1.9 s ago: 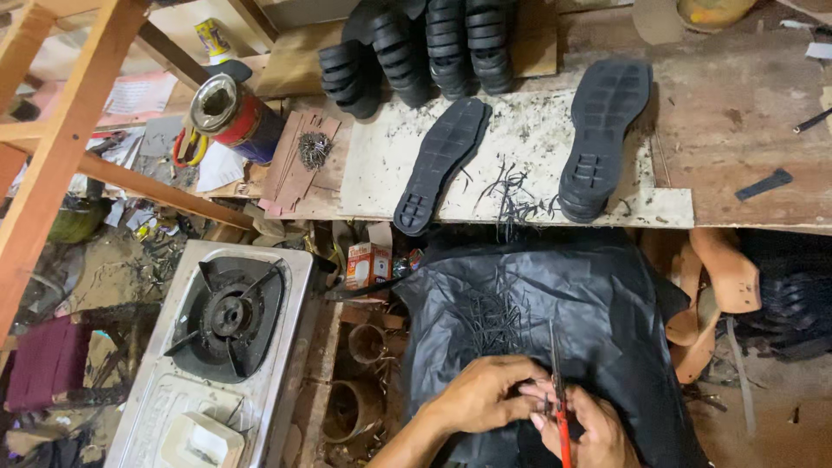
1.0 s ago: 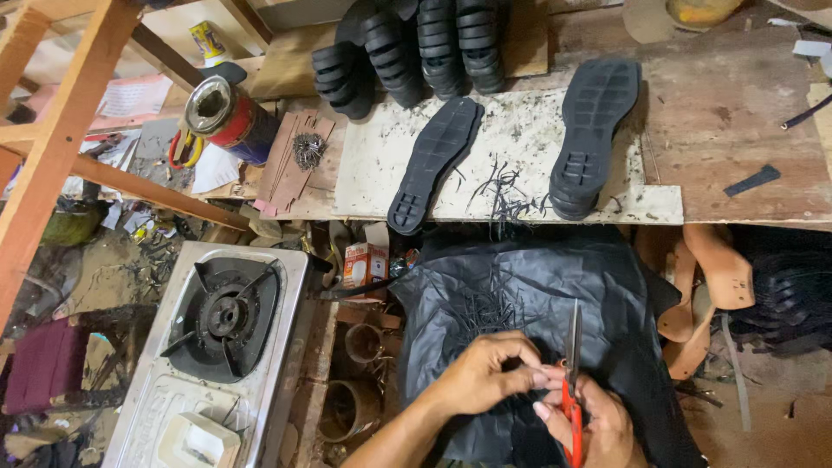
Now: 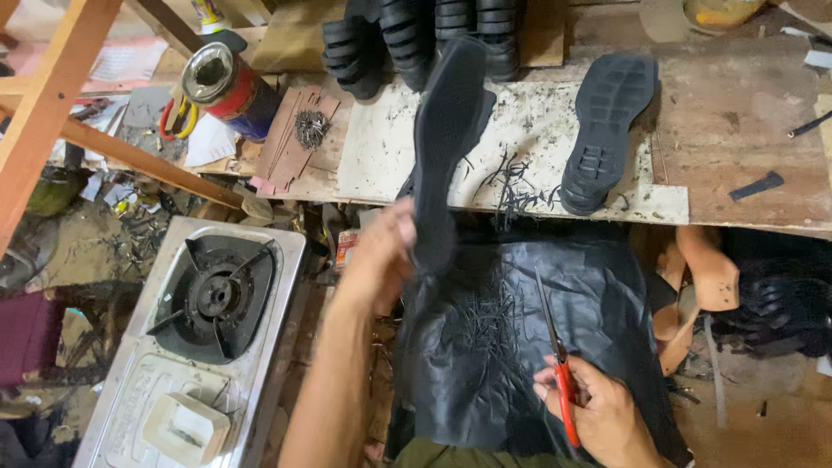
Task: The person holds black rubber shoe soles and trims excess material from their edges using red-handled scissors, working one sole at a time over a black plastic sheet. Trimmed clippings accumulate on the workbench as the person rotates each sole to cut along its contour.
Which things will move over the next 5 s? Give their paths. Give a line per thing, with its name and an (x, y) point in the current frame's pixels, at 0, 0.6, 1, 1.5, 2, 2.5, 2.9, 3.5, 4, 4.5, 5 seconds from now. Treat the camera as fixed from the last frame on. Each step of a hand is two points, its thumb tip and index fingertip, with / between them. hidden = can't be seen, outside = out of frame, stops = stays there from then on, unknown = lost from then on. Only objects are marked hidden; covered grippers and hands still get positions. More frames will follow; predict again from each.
red-handled scissors: (560, 361) (545, 388) (542, 405) (539, 409) (538, 415) (536, 413) (535, 412) (531, 412) (545, 399) (522, 401) (517, 396)
black rubber shoe sole: (443, 149) (395, 274) (397, 286) (411, 296) (404, 299) (449, 327) (441, 324) (456, 348) (459, 350) (458, 357) (458, 361)
left hand: (416, 232)/(434, 211) (438, 320)/(427, 276) (435, 335)/(426, 287) (445, 351)/(439, 301) (438, 336)/(432, 302) (467, 371)/(462, 325) (459, 348)/(457, 316) (474, 378)/(474, 340) (452, 357)/(462, 340) (461, 372)/(460, 341) (447, 365)/(456, 343)
right hand: (542, 395)/(546, 364) (538, 440)/(548, 371) (541, 455)/(542, 396) (537, 445)/(540, 417) (545, 466)/(538, 411) (531, 443)/(531, 406) (533, 457)/(539, 408) (531, 447)/(527, 406) (554, 443)/(544, 409) (509, 436)/(518, 384) (509, 439)/(520, 402)

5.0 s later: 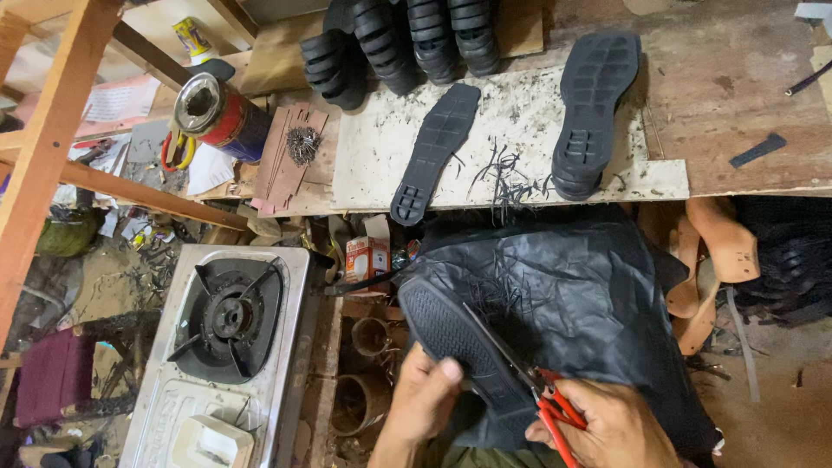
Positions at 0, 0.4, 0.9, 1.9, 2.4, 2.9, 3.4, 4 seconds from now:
red-handled scissors: (536, 387) (531, 379) (537, 384) (556, 388) (563, 389) (562, 393) (561, 397) (564, 405)
black rubber shoe sole: (471, 359) (473, 365) (481, 378) (475, 378) (460, 387) (460, 393) stops
left hand: (460, 364)/(468, 340) (449, 349)/(446, 318) (461, 362)/(461, 331) (459, 365)/(470, 343) (446, 388)/(462, 356) (449, 392)/(465, 365) (453, 398)/(469, 376) (453, 398)/(470, 374)
right hand: (531, 432)/(540, 394) (522, 428)/(533, 366) (535, 433)/(546, 370) (558, 429)/(557, 382) (577, 447)/(567, 371) (574, 450)/(568, 375) (575, 458)/(568, 380) (572, 459)/(573, 404)

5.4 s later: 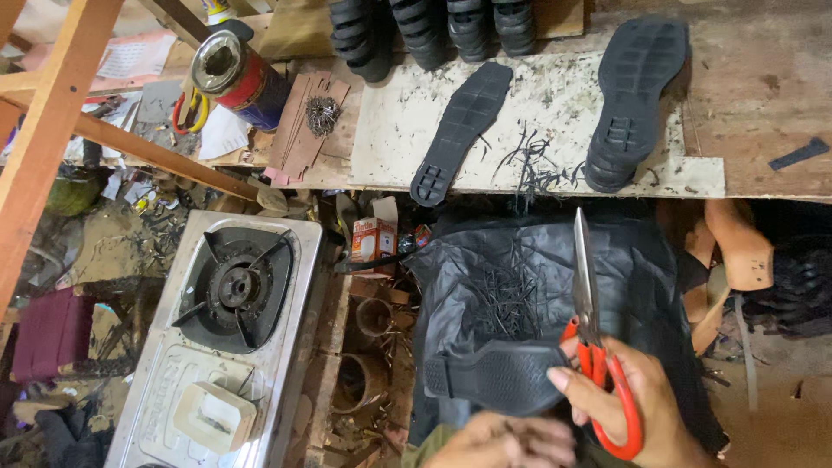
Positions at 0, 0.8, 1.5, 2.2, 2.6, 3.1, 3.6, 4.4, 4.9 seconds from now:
red-handled scissors: (590, 335) (557, 388) (567, 393) (560, 396) (565, 403) (561, 406) (557, 416) (548, 406) (541, 395)
black rubber shoe sole: (501, 377) (403, 328) (405, 329) (435, 337) (433, 338) (451, 351) (472, 372) (487, 372) (491, 382)
left hand: (519, 441)/(552, 410) (420, 342)/(417, 319) (422, 348)/(420, 324) (449, 363)/(447, 338) (439, 350)/(429, 309) (439, 353)/(449, 327) (465, 359)/(464, 327) (471, 361)/(472, 328) (472, 354)/(471, 316)
right hand: (557, 377)/(567, 360) (560, 443)/(564, 370) (576, 451)/(573, 387) (563, 449)/(564, 383) (571, 456)/(571, 403) (568, 460)/(574, 420) (564, 451)/(550, 413) (552, 430)/(547, 402) (548, 424)/(539, 386)

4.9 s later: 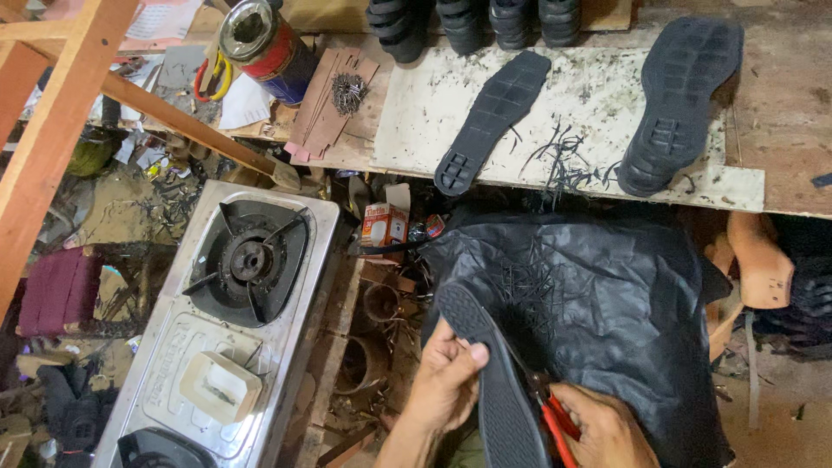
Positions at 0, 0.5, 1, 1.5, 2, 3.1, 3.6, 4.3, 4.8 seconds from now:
red-handled scissors: (543, 395) (549, 386) (536, 357) (582, 395) (571, 390) (605, 399) (567, 406) (552, 378) (570, 390)
black rubber shoe sole: (498, 378) (477, 359) (497, 369) (480, 362) (496, 374) (481, 377) (665, 32) (668, 103) (668, 108)
left hand: (481, 348)/(483, 311) (446, 320)/(468, 303) (476, 341)/(492, 329) (465, 365)/(481, 333) (483, 377)/(498, 346) (474, 388)/(490, 352) (586, 138)/(589, 108) (634, 176)/(632, 168) (527, 205)/(529, 190)
right hand: (548, 424)/(542, 386) (554, 434)/(546, 394) (522, 403)/(540, 350) (596, 455)/(597, 394) (582, 449)/(584, 374) (616, 460)/(633, 428) (581, 423)/(567, 393) (575, 409)/(576, 383) (580, 393)/(594, 373)

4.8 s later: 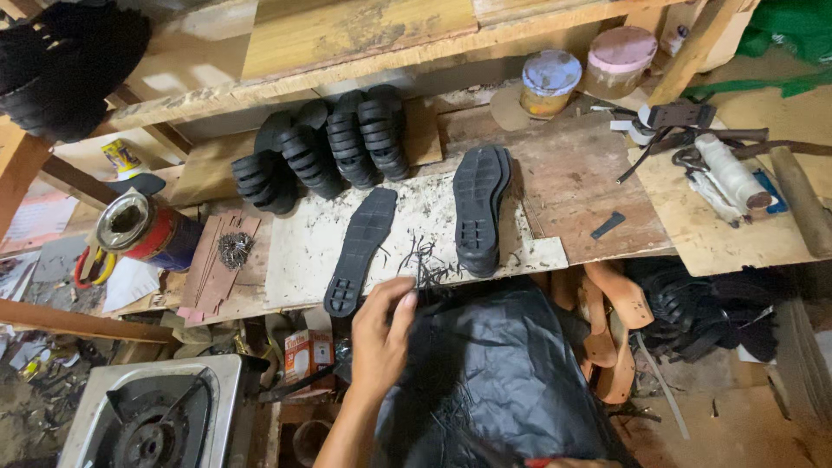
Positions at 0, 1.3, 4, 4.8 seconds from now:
red-handled scissors: (523, 460) (598, 316) hidden (664, 462)
black plastic sheet: (491, 385) (464, 312) (478, 346) (471, 406)
left hand: (410, 302)/(409, 289) (334, 355)/(338, 327) (425, 413)/(442, 389) outside
right hand: (531, 460)/(537, 433) (620, 312)/(612, 294) (526, 358)/(526, 327) (625, 433)/(626, 400)

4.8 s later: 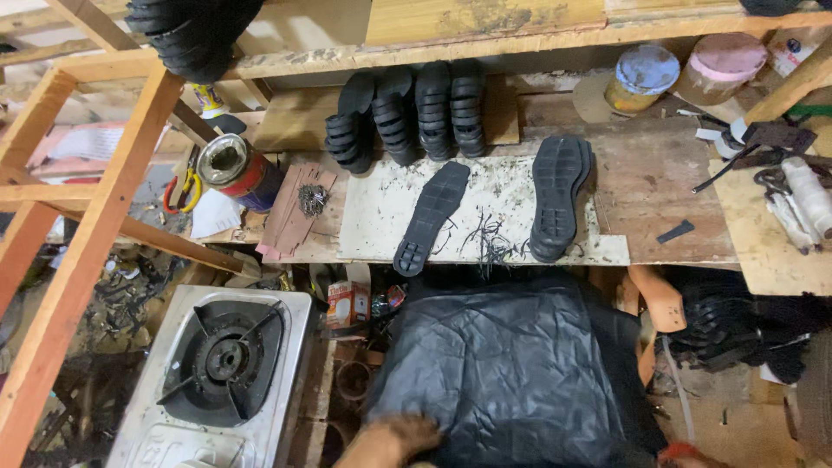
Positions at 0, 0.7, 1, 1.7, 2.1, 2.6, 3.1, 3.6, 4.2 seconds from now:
red-handled scissors: (673, 454) (548, 406) (539, 383) (527, 384) (544, 407) (528, 394) (530, 396) (535, 411) (527, 398)
black rubber shoe sole: (430, 217) (418, 222) (440, 282) (414, 300) (415, 305) (436, 311) (438, 328) (433, 322) (456, 343)
black plastic sheet: (510, 374) (520, 332) stops
left hand: (427, 450)/(431, 428) (412, 240)/(406, 233) (448, 322)/(454, 307) (435, 328)/(432, 309) (439, 338)/(437, 315) (459, 352)/(456, 321) (458, 347)/(452, 328) (449, 341)/(442, 314) (470, 369)/(467, 343)
right hand: (641, 424)/(648, 395) (529, 415)/(522, 384) (532, 417)/(537, 391) (527, 429)/(530, 375) (548, 448)/(547, 414) (525, 435)/(527, 391) (525, 436)/(532, 387) (539, 451)/(532, 415) (523, 428)/(523, 388)

